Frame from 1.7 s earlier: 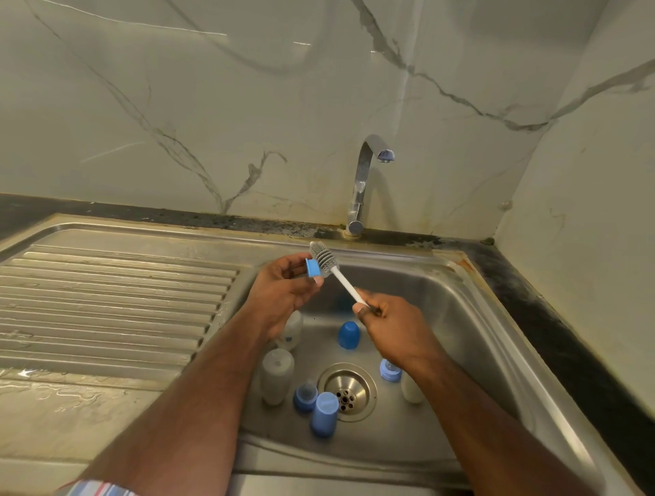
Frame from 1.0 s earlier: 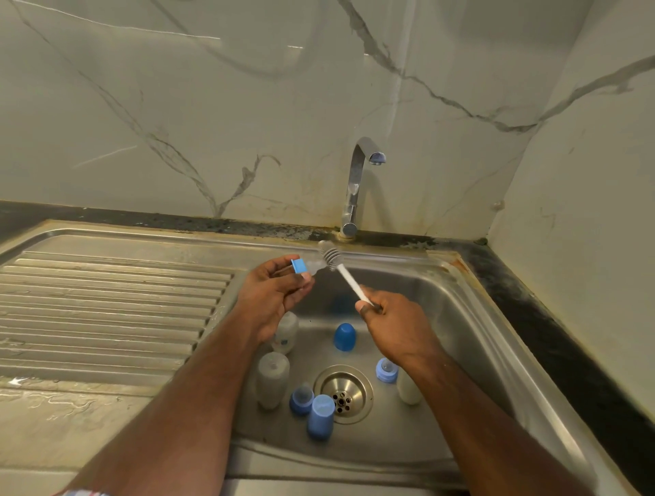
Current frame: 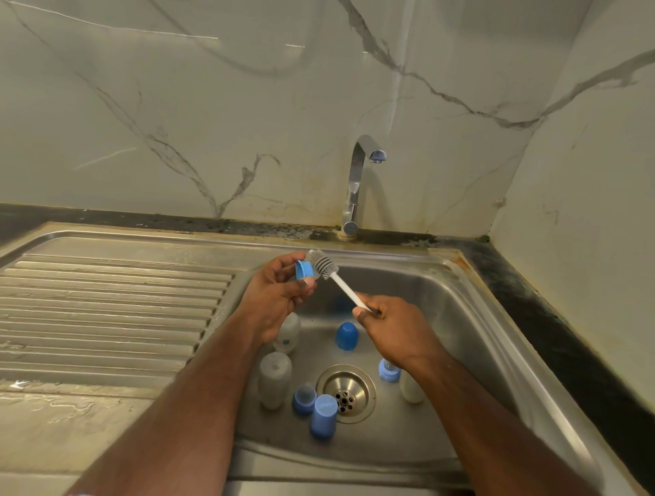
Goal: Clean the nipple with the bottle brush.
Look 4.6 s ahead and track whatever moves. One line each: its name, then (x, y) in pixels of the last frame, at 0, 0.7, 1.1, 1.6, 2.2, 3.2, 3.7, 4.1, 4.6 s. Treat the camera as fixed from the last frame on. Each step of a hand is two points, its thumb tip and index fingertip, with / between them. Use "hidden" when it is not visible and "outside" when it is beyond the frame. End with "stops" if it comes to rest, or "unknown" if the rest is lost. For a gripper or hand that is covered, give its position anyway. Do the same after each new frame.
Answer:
left hand: (311, 283)/(308, 261) (314, 286)/(307, 261) (312, 287)/(305, 259) (308, 279)/(299, 258) (310, 283)/(304, 257) (314, 285)/(299, 261) (295, 271)/(302, 262) (291, 271)/(298, 264) (293, 271)/(295, 254)
right hand: (357, 304)/(349, 287) (357, 298)/(352, 282) (351, 305)/(345, 291) (358, 298)/(353, 281) (361, 296)/(355, 284) (365, 292)/(356, 281) (365, 302)/(358, 284) (364, 304)/(355, 286) (355, 306)/(347, 294)

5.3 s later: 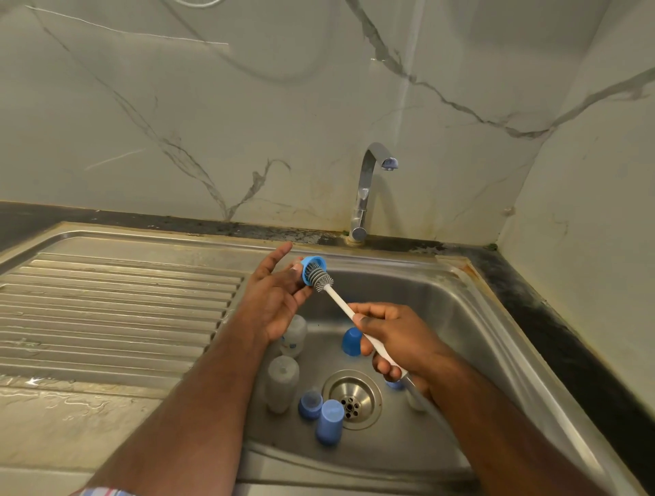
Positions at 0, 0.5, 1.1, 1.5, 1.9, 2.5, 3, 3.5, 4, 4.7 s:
white and grey bottle brush: (348, 311) (349, 305) (348, 294) (346, 308) (347, 312) (347, 307) (350, 304) (347, 302) (349, 303) (348, 311)
left hand: (302, 270)/(295, 246) (304, 264)/(312, 268) (301, 261)/(309, 266) (296, 265)/(303, 269) (299, 269)/(306, 270) (297, 270)/(305, 267) (296, 274)/(305, 270) stops
right hand: (356, 314)/(344, 306) (359, 310)/(350, 286) (365, 302)/(355, 276) (358, 313)/(347, 294) (358, 317)/(344, 301) (363, 315)/(348, 299) (363, 314)/(350, 298) (357, 311)/(347, 290) (361, 309)/(350, 286) (358, 315)/(347, 299)

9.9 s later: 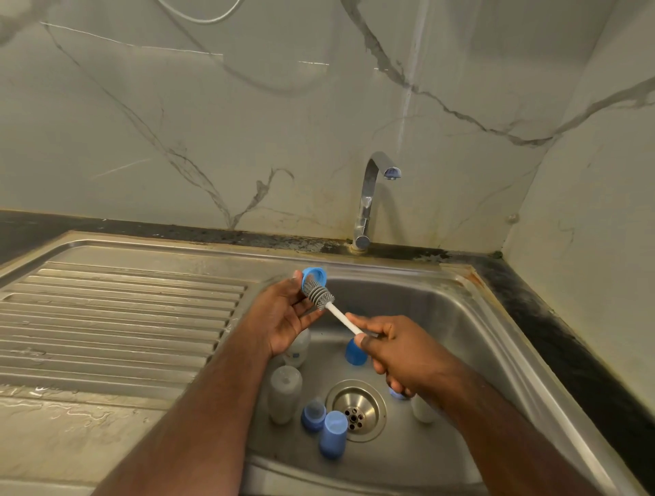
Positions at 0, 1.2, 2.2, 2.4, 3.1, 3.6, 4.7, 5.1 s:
baby bottle nipple with light blue ring: (311, 278) (312, 284) (310, 284) (317, 290) (328, 293) (329, 294) (339, 300) (331, 300)
white and grey bottle brush: (348, 323) (358, 316) (372, 308) (357, 312) (363, 309) (388, 305) (373, 309) (369, 309)
left hand: (301, 274)/(315, 282) (304, 278)/(312, 279) (305, 281)/(309, 277) (317, 289)/(321, 278) (323, 290)/(325, 279) (328, 288)/(327, 281) (343, 295)/(344, 297) (337, 288)/(328, 277)
right hand: (359, 331)/(342, 308) (366, 322)/(354, 298) (377, 318)/(366, 297) (362, 320)/(353, 298) (371, 317)/(366, 295) (393, 315)/(389, 294) (381, 317)/(370, 301) (379, 317)/(368, 301)

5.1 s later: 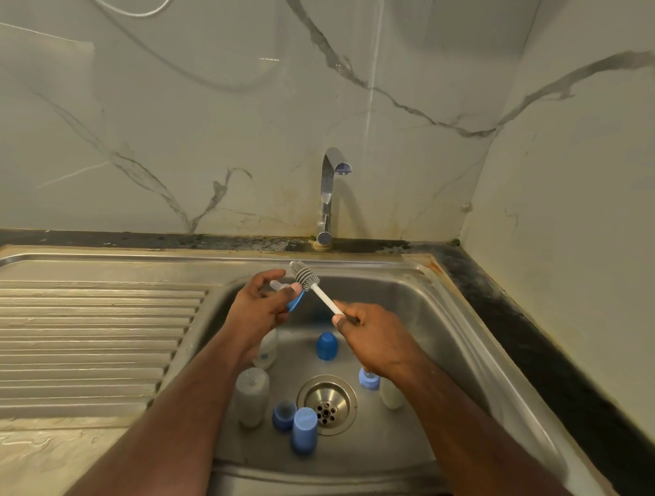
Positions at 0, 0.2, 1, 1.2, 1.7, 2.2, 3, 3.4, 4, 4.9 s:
baby bottle nipple with light blue ring: (293, 298) (297, 299) (300, 300) (295, 295) (289, 293) (286, 290) (292, 304) (305, 324) (309, 346) (295, 350)
white and grey bottle brush: (330, 304) (333, 298) (324, 303) (327, 298) (327, 309) (325, 307) (355, 303) (364, 314) (360, 324) (358, 324)
left hand: (298, 285)/(289, 275) (297, 287)/(293, 289) (299, 296)/(304, 298) (291, 297)/(292, 284) (293, 306)/(294, 278) (291, 300)/(287, 277) (301, 317)/(298, 295) (308, 335)/(308, 312) (303, 337)/(306, 326) (297, 339)/(298, 322)
right hand: (338, 311)/(329, 296) (340, 306)/(333, 289) (331, 309)/(324, 290) (334, 305)/(331, 287) (335, 311)/(327, 295) (334, 312)/(327, 295) (357, 309)/(353, 311) (367, 326)/(363, 325) (372, 338)/(368, 337) (371, 339)/(367, 338)

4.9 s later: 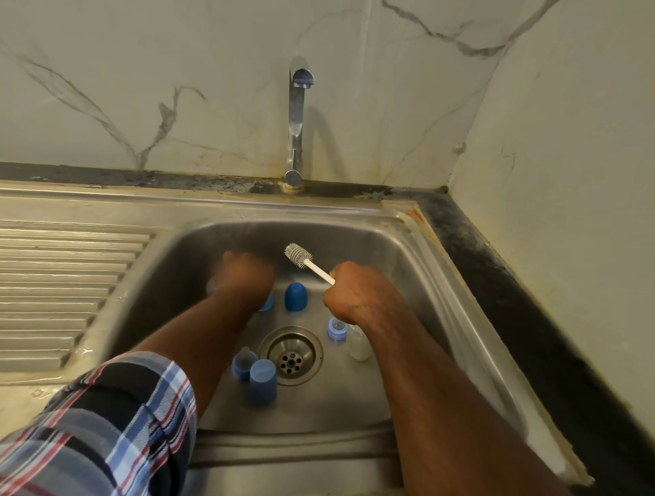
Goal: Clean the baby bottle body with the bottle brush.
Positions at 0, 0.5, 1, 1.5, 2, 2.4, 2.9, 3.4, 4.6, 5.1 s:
white and grey bottle brush: (323, 275) (306, 287) (300, 302) (288, 269) (282, 276) (271, 274) (266, 278) (256, 273) (263, 259) (259, 254)
plain translucent baby bottle body: (206, 348) (206, 348) (209, 348) (193, 245) (203, 230) (216, 230) (226, 235) (218, 231) (217, 224) (212, 222)
left hand: (263, 289)/(265, 271) (223, 293)/(217, 280) (207, 352)/(210, 306) (175, 213)/(173, 214) (193, 213)/(190, 216) (229, 223)/(205, 198) (233, 226)/(230, 204) (225, 221)/(218, 198) (219, 213)/(211, 191) (217, 211)/(209, 186)
right hand: (337, 291)/(333, 290) (324, 299)/(320, 300) (323, 316)/(313, 317) (295, 282)/(289, 255) (299, 289)/(282, 272) (277, 282)/(269, 256) (266, 280)/(257, 260) (261, 283)/(249, 258) (274, 267)/(263, 239) (265, 263)/(257, 233)

